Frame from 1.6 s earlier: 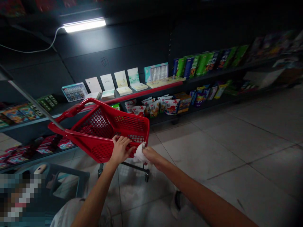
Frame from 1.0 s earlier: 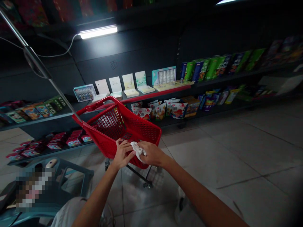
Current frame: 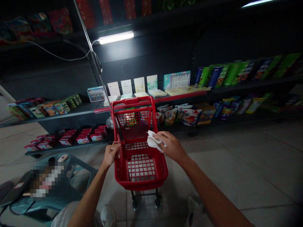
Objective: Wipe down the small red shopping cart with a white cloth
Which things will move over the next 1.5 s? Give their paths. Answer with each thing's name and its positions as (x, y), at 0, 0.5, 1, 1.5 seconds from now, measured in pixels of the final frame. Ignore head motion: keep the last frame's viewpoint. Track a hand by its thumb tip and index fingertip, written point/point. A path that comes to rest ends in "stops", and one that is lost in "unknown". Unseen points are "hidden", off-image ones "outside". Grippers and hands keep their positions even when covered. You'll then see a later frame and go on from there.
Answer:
small red shopping cart: (137, 144) (137, 151) (142, 152) (143, 152)
white cloth: (154, 141) (145, 138) (128, 115) hidden
left hand: (120, 144)/(119, 156) (118, 142)/(117, 134) (122, 146)/(121, 137) (123, 145)/(122, 138)
right hand: (161, 142)/(152, 138) (150, 139)/(145, 133) (133, 118)/(129, 113) unknown

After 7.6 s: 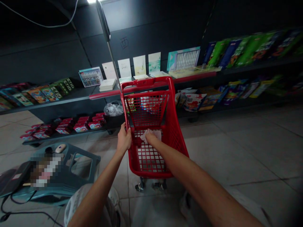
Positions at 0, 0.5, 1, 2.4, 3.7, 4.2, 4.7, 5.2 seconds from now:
small red shopping cart: (151, 126) (151, 130) (149, 129) (148, 123) (146, 121) (153, 120) (154, 121) (160, 118)
white cloth: hidden hidden hidden (148, 142) (145, 130) (172, 108) (172, 112) (130, 133)
left hand: (129, 128)/(128, 122) (128, 129)/(128, 121) (127, 129)/(127, 121) (161, 167)/(162, 161) (127, 154)/(121, 160) (123, 149)/(125, 142) (121, 145)/(123, 141) (121, 145)/(123, 144)

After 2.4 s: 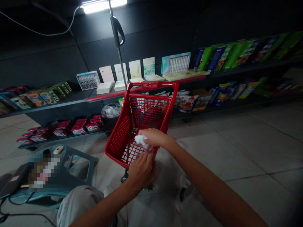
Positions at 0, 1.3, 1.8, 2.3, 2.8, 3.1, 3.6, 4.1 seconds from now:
small red shopping cart: (141, 124) (140, 122) (145, 121) (147, 122) (152, 119) (154, 116) (149, 117) (147, 116)
white cloth: (142, 141) (139, 130) (162, 110) (162, 113) (125, 133) (116, 136) (168, 119) (132, 139)
left hand: (153, 164)/(154, 158) (122, 153)/(117, 158) (119, 149)/(121, 142) (117, 145)/(119, 141) (117, 144)/(119, 143) (116, 145)/(119, 144) (120, 143)/(120, 141) (123, 141)/(122, 140)
right hand: (145, 140)/(141, 138) (142, 126)/(142, 128) (164, 111)/(163, 108) (162, 121)/(160, 116) (132, 144)/(127, 142) (123, 147)/(120, 148) (169, 128)/(171, 124) (126, 149)/(127, 146)

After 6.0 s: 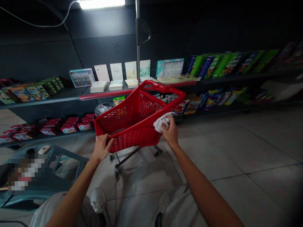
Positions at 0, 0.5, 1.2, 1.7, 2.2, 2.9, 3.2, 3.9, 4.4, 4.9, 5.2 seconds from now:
small red shopping cart: (137, 120) (138, 119) (137, 121) (140, 125) (131, 124) (118, 122) (114, 120) (115, 121) (115, 121) (112, 122) (110, 125)
white cloth: (162, 122) (167, 122) (174, 121) (171, 114) (146, 127) hidden hidden (156, 151) (134, 135) (148, 107) (147, 106)
left hand: (113, 139)/(112, 141) (113, 140)/(111, 141) (107, 138)/(105, 143) (99, 134)/(98, 134) (132, 144)/(133, 131) (135, 146)/(129, 145) (131, 147)/(127, 139) (126, 147)/(120, 131) (129, 149)/(116, 125) (114, 145)/(118, 146) (98, 141)/(101, 147)

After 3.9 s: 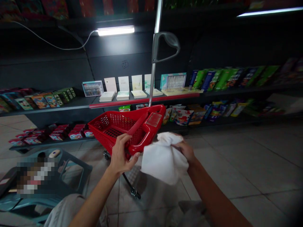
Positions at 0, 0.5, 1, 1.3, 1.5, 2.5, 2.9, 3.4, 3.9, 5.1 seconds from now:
small red shopping cart: (128, 128) (128, 128) (125, 129) (123, 132) (121, 132) (122, 139) (126, 137) (125, 139) (116, 139) (116, 137)
white cloth: (164, 158) (144, 142) (155, 117) (154, 116) (156, 115) (175, 96) (164, 102) (154, 118) (143, 135) (152, 129)
left hand: (137, 153)/(131, 138) (138, 155)/(128, 132) (127, 150)/(129, 151) (112, 146)/(112, 152) (108, 148)/(107, 153) (77, 149)/(81, 155) (76, 139)/(88, 142) (119, 160)/(125, 150) (125, 163)/(131, 160) (54, 148)/(54, 139)
right hand: (167, 140)/(165, 140) (147, 151)/(139, 143) (161, 122)/(157, 119) (160, 121)/(155, 116) (162, 119)/(157, 114) (183, 95)/(178, 87) (171, 97)/(164, 96) unknown

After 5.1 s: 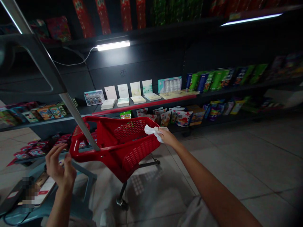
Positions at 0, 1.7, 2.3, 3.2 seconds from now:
small red shopping cart: (121, 142) (128, 133) stops
white cloth: (154, 132) (122, 165) (154, 130) hidden
left hand: (66, 155)/(65, 147) (127, 144)/(126, 135) (128, 144)/(128, 135) (130, 143)/(129, 134)
right hand: (158, 133)/(156, 130) (124, 160)/(119, 158) (161, 134)/(157, 129) (118, 169)/(117, 162)

